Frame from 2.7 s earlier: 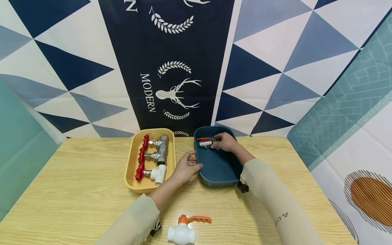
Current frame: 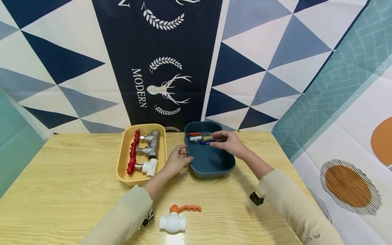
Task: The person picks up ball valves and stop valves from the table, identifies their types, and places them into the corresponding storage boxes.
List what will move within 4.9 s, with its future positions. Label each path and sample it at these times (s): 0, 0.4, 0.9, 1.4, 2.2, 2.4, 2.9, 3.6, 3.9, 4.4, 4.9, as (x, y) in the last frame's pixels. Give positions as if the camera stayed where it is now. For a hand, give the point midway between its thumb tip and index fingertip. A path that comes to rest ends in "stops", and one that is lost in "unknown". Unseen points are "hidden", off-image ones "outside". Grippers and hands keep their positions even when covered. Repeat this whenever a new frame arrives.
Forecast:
right hand: (217, 140) (218, 142) (215, 146) (210, 154) (202, 170) (199, 174) (190, 190) (181, 206) (179, 212) (175, 220) (174, 226)

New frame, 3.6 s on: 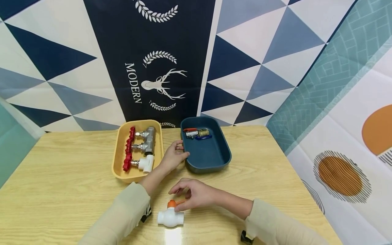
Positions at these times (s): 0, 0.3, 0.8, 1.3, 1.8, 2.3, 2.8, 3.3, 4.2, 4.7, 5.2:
white plastic ball valve with orange lever: (171, 216) (171, 216) (171, 216) (171, 217) (172, 217) (179, 206) (186, 194) (192, 185) (201, 169) (205, 162) (206, 154)
right hand: (179, 201) (177, 207) (173, 215) (172, 221) (174, 222) (180, 211) (187, 199) (193, 189) (203, 173) (206, 166) (207, 158)

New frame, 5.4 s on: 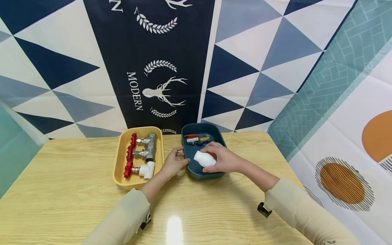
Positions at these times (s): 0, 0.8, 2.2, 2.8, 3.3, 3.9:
white plastic ball valve with orange lever: (206, 159) (204, 154) (201, 147) stops
right hand: (207, 162) (206, 156) (204, 149) stops

